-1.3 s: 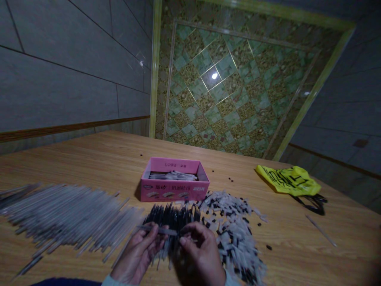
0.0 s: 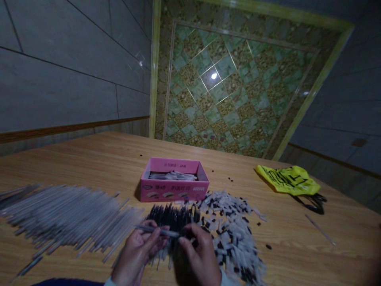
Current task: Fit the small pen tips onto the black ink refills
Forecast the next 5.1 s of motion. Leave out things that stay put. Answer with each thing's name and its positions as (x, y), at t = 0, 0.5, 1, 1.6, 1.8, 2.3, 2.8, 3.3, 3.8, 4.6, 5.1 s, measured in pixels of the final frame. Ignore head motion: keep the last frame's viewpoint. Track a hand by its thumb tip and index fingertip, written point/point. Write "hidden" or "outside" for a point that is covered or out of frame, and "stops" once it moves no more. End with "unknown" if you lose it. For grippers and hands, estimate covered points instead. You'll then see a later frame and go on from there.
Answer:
translucent pen barrel: (158, 231) (158, 232) (158, 233) (158, 233) (157, 231) (162, 232) (166, 234) (172, 243) stops
left hand: (166, 231)/(155, 226) (166, 230)/(156, 227) (166, 231)/(156, 228) (162, 228)/(161, 219) (159, 226)/(163, 220) (165, 232)/(169, 225) (167, 234)/(170, 229) (173, 243)/(176, 238) stops
right hand: (181, 239)/(182, 241) (182, 235)/(184, 253) (183, 235)/(184, 251) (195, 221)/(191, 243) (205, 225)/(204, 227) (209, 232)/(206, 230) (207, 230)/(203, 227) (196, 225)/(195, 221) (196, 226)/(193, 223) (200, 222)/(196, 217) (197, 225)/(197, 222)

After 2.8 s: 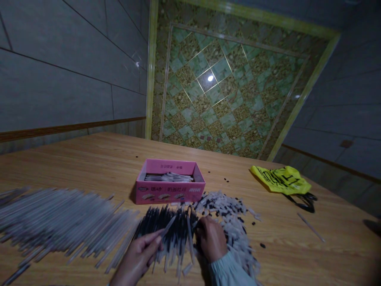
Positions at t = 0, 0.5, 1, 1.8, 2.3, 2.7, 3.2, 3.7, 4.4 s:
translucent pen barrel: (162, 236) (168, 244) (168, 244) (167, 242) (168, 244) (169, 245) (167, 247) (159, 235) (155, 237)
left hand: (163, 236)/(166, 231) (169, 245)/(172, 239) (170, 245)/(173, 240) (168, 242)/(172, 237) (169, 245)/(172, 239) (170, 246)/(174, 242) (170, 247)/(171, 245) (161, 236)/(165, 231) (160, 239)/(159, 229)
right hand: (203, 231)/(200, 228) (192, 226)/(191, 222) (191, 227)/(189, 224) (196, 223)/(192, 218) (192, 226)/(193, 223) (188, 232)/(188, 226) (186, 233)/(183, 235) (205, 226)/(201, 225) (205, 230)/(202, 227)

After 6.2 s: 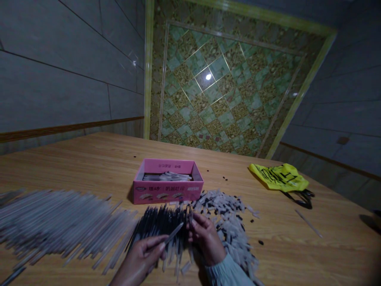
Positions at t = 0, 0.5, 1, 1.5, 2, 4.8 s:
translucent pen barrel: (167, 241) (168, 243) (168, 244) (166, 243) (166, 222) hidden
translucent pen cap: (191, 217) (187, 225) (182, 232) (180, 235) (182, 219) hidden
left hand: (165, 242)/(170, 238) (166, 244)/(171, 241) (169, 246)/(169, 257) (166, 244)/(171, 245) (152, 232)/(153, 220) (157, 235)/(158, 233)
right hand: (192, 221)/(190, 217) (190, 226)/(188, 221) (186, 230)/(182, 229) (184, 228)/(181, 232) (190, 211)/(189, 212) (204, 231)/(200, 232)

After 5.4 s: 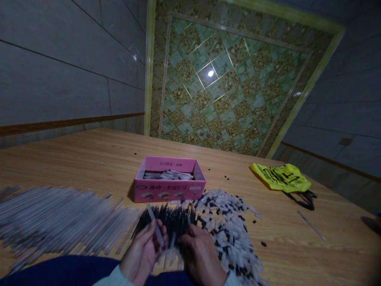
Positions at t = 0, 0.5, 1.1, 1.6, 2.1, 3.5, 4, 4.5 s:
translucent pen barrel: (156, 226) (153, 226) (152, 225) (158, 236) hidden (157, 236) stops
black ink refill: hidden (177, 238) (192, 236) (167, 238) hidden (157, 236) stops
left hand: (159, 229)/(160, 226) (157, 229)/(156, 222) (155, 229)/(153, 223) (165, 234)/(159, 231) unknown
right hand: (190, 251)/(181, 249) (186, 246)/(177, 238) (214, 245)/(210, 238) (191, 240)/(185, 234) (209, 242)/(205, 243) (183, 245)/(185, 243) (183, 245)/(185, 244) (184, 243)/(183, 249)

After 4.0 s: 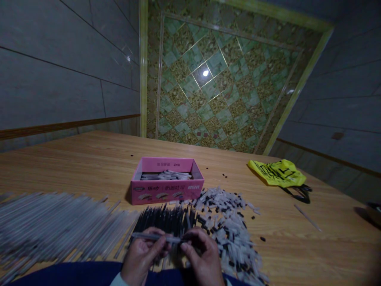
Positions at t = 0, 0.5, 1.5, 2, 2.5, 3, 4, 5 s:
translucent pen barrel: (156, 238) (156, 238) (156, 237) (158, 235) (159, 232) (161, 232) (164, 237) (171, 246)
black ink refill: (156, 238) (156, 238) (156, 237) (158, 235) (159, 232) (161, 232) (164, 237) (171, 246)
left hand: (168, 236)/(164, 236) (170, 239)/(165, 237) (169, 238)/(162, 236) (165, 236)/(161, 227) (161, 232)/(165, 223) (161, 233)/(165, 224) (164, 238)/(167, 231) (171, 249)/(175, 241)
right hand: (183, 244)/(185, 243) (183, 242)/(183, 248) (180, 245)/(181, 251) (186, 238)/(187, 258) (215, 240)/(213, 240) (210, 243)/(208, 241) (202, 231)/(201, 225) (195, 228)/(195, 226)

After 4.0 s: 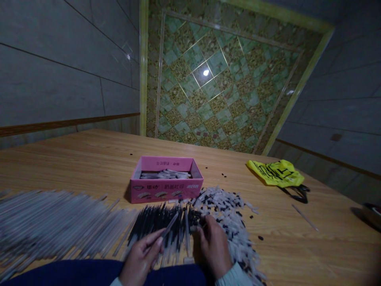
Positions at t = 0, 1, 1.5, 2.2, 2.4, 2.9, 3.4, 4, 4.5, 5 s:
translucent pen barrel: (163, 235) (170, 244) (169, 246) (169, 247) (171, 247) (183, 218) (184, 170) (179, 171) hidden hidden
black ink refill: (163, 235) (170, 244) (169, 246) (169, 247) (171, 247) (183, 218) (184, 170) (179, 171) hidden hidden
translucent pen cap: (193, 228) (188, 231) (188, 236) (185, 242) (186, 242) (199, 216) (193, 171) (187, 171) hidden hidden
left hand: (163, 236)/(166, 229) (170, 247)/(174, 239) (169, 246)/(174, 242) (156, 253)/(172, 244) (158, 252)/(172, 245) (160, 239)/(159, 221) (159, 238)/(161, 226) (160, 238)/(163, 227) (161, 238)/(165, 227) (129, 225)/(126, 231)
right hand: (201, 229)/(199, 224) (193, 227)/(194, 225) (190, 236)/(190, 234) (189, 237)/(193, 241) (190, 239)/(194, 244) (208, 212)/(209, 212) (197, 168)/(198, 170) (193, 167)/(191, 166) (187, 177)/(192, 173) (193, 231)/(192, 223)

